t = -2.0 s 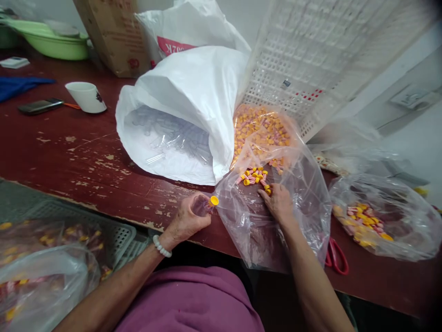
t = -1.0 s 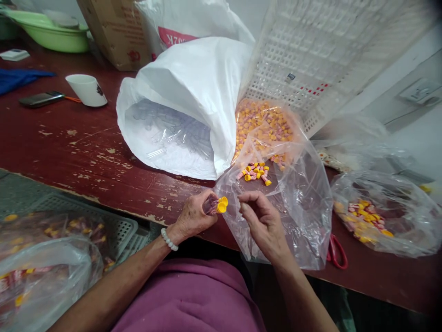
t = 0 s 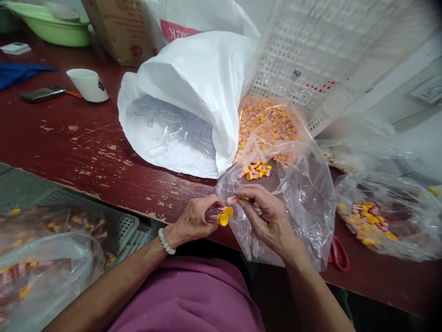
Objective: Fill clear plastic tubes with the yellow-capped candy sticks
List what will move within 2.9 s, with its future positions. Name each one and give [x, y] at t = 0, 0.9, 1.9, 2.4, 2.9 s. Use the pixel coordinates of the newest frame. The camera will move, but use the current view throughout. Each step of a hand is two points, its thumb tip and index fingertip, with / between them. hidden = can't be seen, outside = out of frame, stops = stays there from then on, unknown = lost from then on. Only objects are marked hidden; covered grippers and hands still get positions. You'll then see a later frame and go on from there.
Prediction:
bunch of clear plastic tubes: [218, 215] [211, 209] [218, 210] [207, 205] [203, 210]
left hand: [216, 218]/[224, 210] [209, 217]/[214, 209] [219, 223]/[224, 212] [212, 225]/[214, 216] [207, 233]/[209, 220]
right hand: [243, 203]/[235, 197] [271, 170]/[266, 161] [214, 223]/[221, 199] [199, 243]/[214, 192] [203, 229]/[208, 197]

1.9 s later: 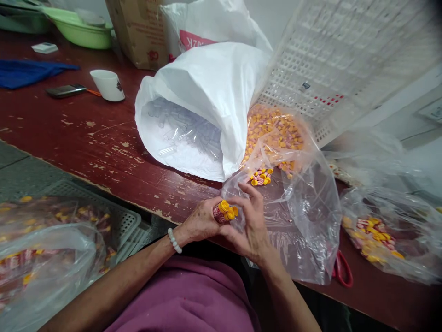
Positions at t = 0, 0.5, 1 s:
bunch of clear plastic tubes: [223, 212] [212, 206] [209, 211]
left hand: [223, 226]/[228, 215] [216, 227]/[218, 218] [211, 234]/[214, 221]
right hand: [219, 225]/[228, 201] [203, 243]/[222, 193] [207, 230]/[215, 198]

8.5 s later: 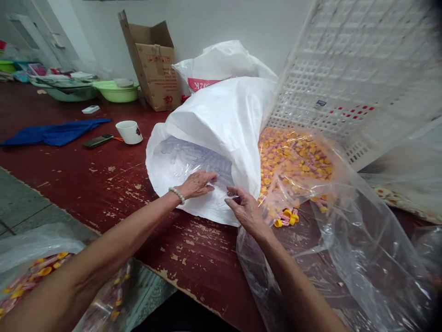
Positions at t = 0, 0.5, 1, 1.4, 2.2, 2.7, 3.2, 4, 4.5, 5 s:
bunch of clear plastic tubes: hidden [203, 195] [182, 191] [199, 210] [212, 229] [220, 238] [238, 258] [226, 250] [239, 255] [262, 276]
left hand: [212, 187]/[216, 183] [205, 206]/[209, 187] [193, 191]/[190, 183] [204, 211]/[204, 198] [227, 243]/[223, 225] [235, 257]/[233, 237] [242, 275]/[251, 259] [238, 269]/[237, 258] [241, 271]/[245, 260] [256, 284]/[255, 276]
right hand: [228, 198]/[226, 188] [216, 192]/[210, 183] [214, 192]/[214, 187] [207, 214]/[203, 201] [282, 219]/[286, 206] [287, 236]/[280, 231] [269, 265]/[257, 258] [294, 233]/[294, 231] [286, 257]/[283, 244] [284, 245]/[282, 220]

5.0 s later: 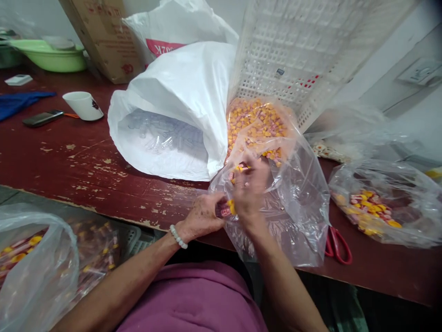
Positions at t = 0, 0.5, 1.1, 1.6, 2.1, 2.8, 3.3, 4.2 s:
bunch of clear plastic tubes: [225, 208] [210, 207] [204, 206] [214, 209] [216, 212] [210, 203] [215, 203] [205, 206]
left hand: [221, 214]/[220, 210] [216, 224]/[216, 214] [213, 218]/[214, 211] [211, 217]/[218, 208] [213, 222]/[218, 216] [209, 214]/[210, 207] [223, 213]/[224, 204] [213, 220]/[214, 210]
right hand: [234, 176]/[233, 160] [235, 172]/[233, 163] [249, 188]/[249, 183] [226, 197]/[217, 190] [237, 183]/[230, 170] [235, 179]/[234, 175] [212, 204]/[213, 198] [200, 227]/[206, 191]

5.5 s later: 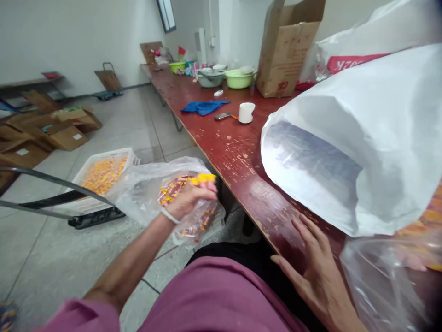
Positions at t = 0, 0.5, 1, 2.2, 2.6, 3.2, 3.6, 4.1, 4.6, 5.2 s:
right hand: [275, 249]/[290, 218] [301, 232]/[296, 213] [335, 188]/[324, 176] [320, 175]/[309, 174] [315, 183]/[300, 170] [317, 188]/[309, 176] [322, 183]/[317, 175] [302, 177]/[308, 173] [308, 187]/[303, 180] [310, 176]/[305, 177]

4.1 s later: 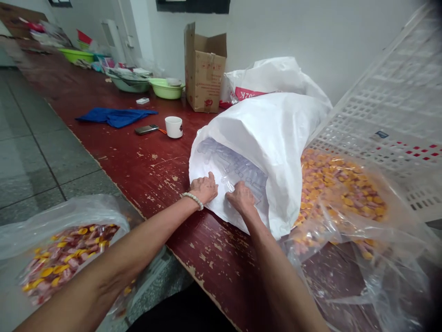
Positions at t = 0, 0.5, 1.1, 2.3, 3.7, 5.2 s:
bunch of clear plastic tubes: hidden hidden [226, 199] [249, 243] [254, 256] [268, 268]
left hand: [218, 186]/[211, 177] [215, 184]/[211, 182] [229, 208]/[236, 193] [263, 263]/[261, 242] [263, 279]/[265, 263] [272, 288]/[276, 274]
right hand: [231, 193]/[236, 187] [236, 204]/[232, 196] [234, 198]/[232, 196] [316, 247]/[310, 235] [299, 242]/[298, 240] [344, 266]/[336, 257]

